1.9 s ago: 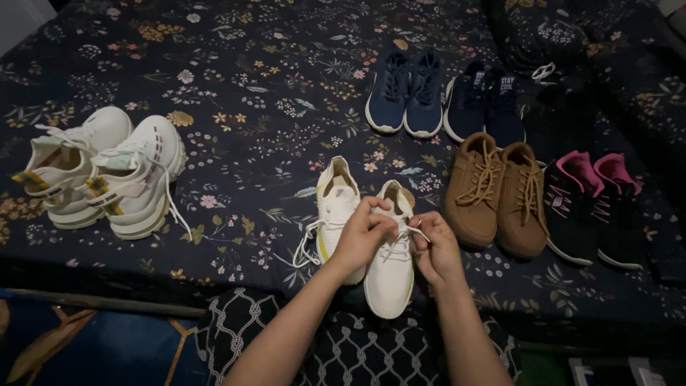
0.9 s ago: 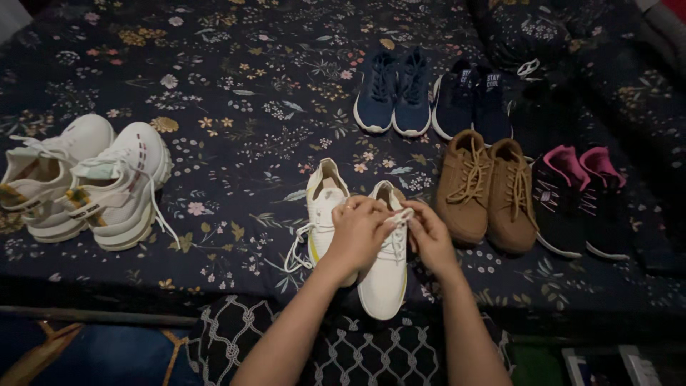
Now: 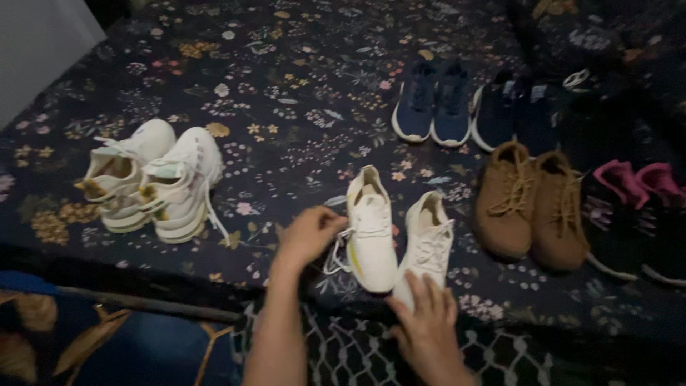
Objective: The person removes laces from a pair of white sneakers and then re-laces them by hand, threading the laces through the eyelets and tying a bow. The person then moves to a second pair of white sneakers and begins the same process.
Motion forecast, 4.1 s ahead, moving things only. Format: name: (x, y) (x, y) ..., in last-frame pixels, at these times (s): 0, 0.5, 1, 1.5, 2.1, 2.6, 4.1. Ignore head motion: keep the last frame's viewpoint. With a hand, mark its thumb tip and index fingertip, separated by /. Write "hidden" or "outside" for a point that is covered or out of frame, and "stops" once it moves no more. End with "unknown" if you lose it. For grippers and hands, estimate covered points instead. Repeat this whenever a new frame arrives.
white sneaker with yellow stripe: (426, 249) (440, 177) (433, 194) stops
white sneaker with yellow stripe: (371, 231) (371, 231) (371, 231) (371, 231) (371, 231) (363, 243) (374, 274)
white shoelace: (342, 247) (352, 221) (372, 219) (389, 241) (376, 250) (363, 249) (368, 275)
left hand: (345, 220)/(334, 220) (347, 218)/(347, 222) (343, 225)/(339, 212) (294, 194)/(301, 193) (219, 228)/(189, 219) (338, 244)/(339, 249) (259, 183)/(278, 179)
right hand: (391, 333)/(389, 296) (412, 225)/(413, 211) (459, 185)/(451, 197) (531, 185)/(516, 185) (489, 203)/(515, 185) (385, 235)/(384, 233) (435, 192)/(445, 169)

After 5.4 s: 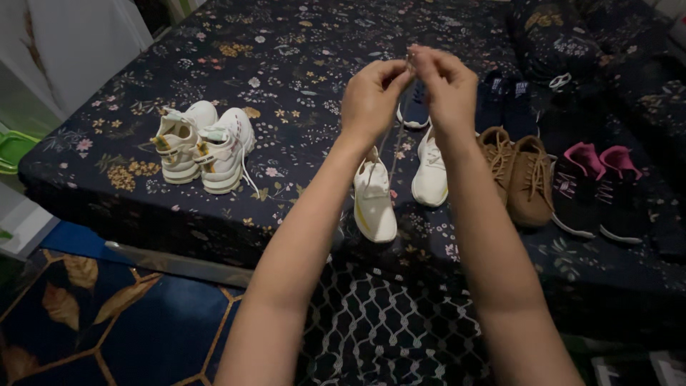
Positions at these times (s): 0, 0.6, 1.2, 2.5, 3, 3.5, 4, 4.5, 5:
white sneaker with yellow stripe: (374, 198) (372, 200) (368, 198) (378, 182) (381, 186) (380, 189) (379, 186) (388, 180) (385, 174)
white shoelace: (391, 145) (399, 138) (392, 133) (390, 167) (392, 172) (386, 180) (382, 180) (391, 173) (384, 177)
left hand: (408, 73)/(407, 65) (409, 71)/(411, 65) (403, 60)/(405, 56) (352, 102)/(359, 94) (380, 164)/(373, 149) (387, 161)/(379, 154) (375, 163)/(369, 160) (378, 168)/(378, 154) (379, 182)/(382, 173)
right hand: (421, 68)/(419, 60) (395, 182)/(395, 186) (385, 181)/(389, 176) (439, 155)/(424, 164) (448, 161)/(427, 165) (415, 163)/(408, 158) (413, 170)/(410, 173) (406, 173)/(404, 162) (392, 182)/(393, 179)

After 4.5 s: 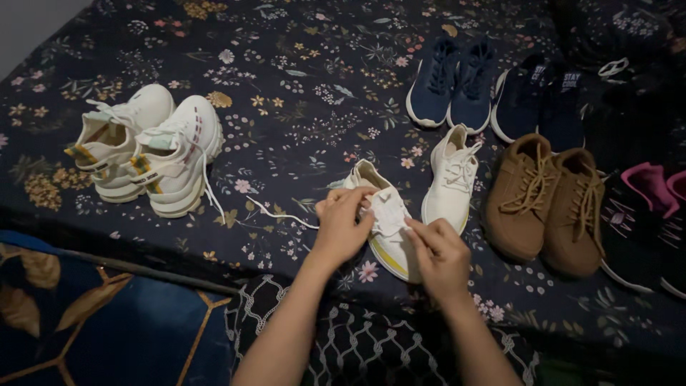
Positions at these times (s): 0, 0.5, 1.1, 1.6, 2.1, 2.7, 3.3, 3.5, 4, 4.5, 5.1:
white sneaker with yellow stripe: (386, 222) (383, 215) (382, 215) (382, 214) (378, 212) (381, 209) (403, 222) (401, 227) (402, 228) (396, 228) (396, 228)
white shoelace: (390, 229) (381, 229) (378, 228) (375, 230) (355, 240) (320, 213) (318, 225) (423, 231) (411, 241) (398, 231) (398, 231)
left hand: (373, 215)/(374, 196) (374, 233)/(379, 221) (374, 233)/(378, 221) (375, 227)/(377, 221) (345, 194)/(345, 194) (215, 177)/(219, 174) (417, 221)/(412, 186) (413, 205)/(396, 176) (402, 204)/(401, 191) stops
right hand: (411, 231)/(409, 217) (392, 236)/(393, 232) (385, 236)/(388, 232) (383, 236)/(385, 230) (379, 242)/(387, 227) (381, 243)/(414, 204) (465, 243)/(443, 236) (526, 213)/(511, 206) (487, 202)/(469, 202) (417, 218)/(417, 210) (413, 211)/(415, 212)

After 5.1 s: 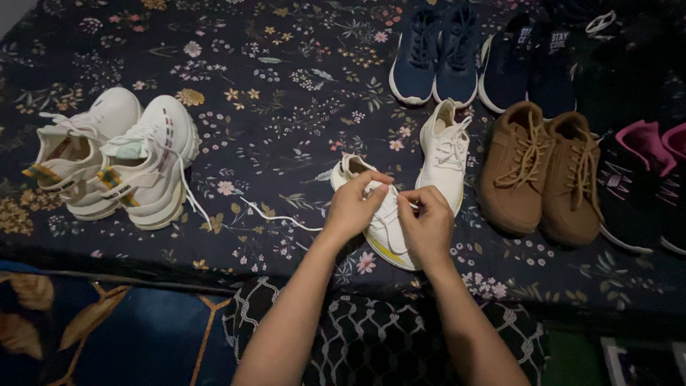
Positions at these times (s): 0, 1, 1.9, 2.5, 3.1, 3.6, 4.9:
white shoelace: (387, 220) (386, 214) (371, 206) (353, 206) (379, 208) (380, 210) (410, 214)
left hand: (386, 189)/(388, 180) (387, 192)/(388, 186) (340, 157)/(344, 152) (286, 149)/(290, 148) (378, 193)/(368, 183) (373, 202)/(371, 194) (376, 207)/(367, 201)
right hand: (401, 197)/(403, 198) (397, 198)/(401, 195) (422, 187)/(400, 185) (396, 203)/(393, 177) (387, 225)/(394, 179) (376, 230)/(391, 177) (472, 197)/(461, 200)

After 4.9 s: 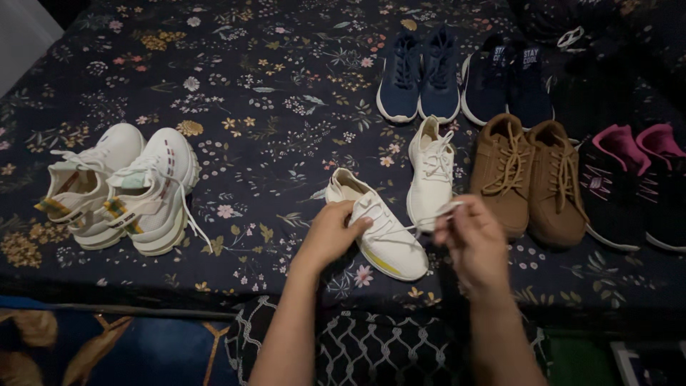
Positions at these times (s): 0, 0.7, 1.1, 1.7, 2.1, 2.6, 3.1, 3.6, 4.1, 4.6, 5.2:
white shoelace: (402, 226) (431, 215) (381, 230) (381, 227) (379, 226) (383, 224) (386, 229) (388, 227) (388, 224) stops
left hand: (370, 221)/(362, 216) (378, 230)/(367, 210) (364, 213)/(357, 214) (355, 219)/(353, 199) (355, 216)/(349, 211) (373, 224)/(359, 210) (377, 212)/(374, 182) (387, 214)/(387, 194) (388, 217)/(388, 194) (390, 216)/(390, 213) (393, 218)/(390, 212)
right hand: (460, 206)/(449, 210) (513, 190)/(508, 188) (405, 221)/(401, 211) (412, 213)/(415, 209) (404, 219)/(406, 216) (399, 225)/(401, 222) (401, 228)/(403, 224) (399, 230)/(403, 227) (399, 222)/(402, 224) (398, 218)/(401, 222) (396, 219)/(397, 218)

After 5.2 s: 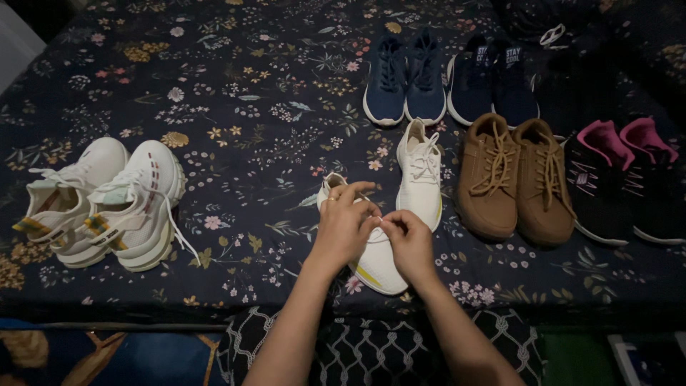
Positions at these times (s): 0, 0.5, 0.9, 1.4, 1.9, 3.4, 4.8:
white shoelace: (376, 225) (375, 226) (377, 228) (348, 215) (336, 210) (321, 235) (358, 236)
left hand: (378, 223)/(375, 217) (375, 225)/(373, 218) (365, 210)/(367, 206) (301, 174)/(305, 171) (262, 174)/(266, 171) (262, 219)/(262, 218) (342, 245)/(334, 222)
right hand: (382, 223)/(384, 222) (382, 227)/(383, 226) (367, 242)/(378, 220) (383, 226)/(383, 220) (385, 221)/(380, 215) (380, 228)/(377, 214) (392, 233)/(386, 226)

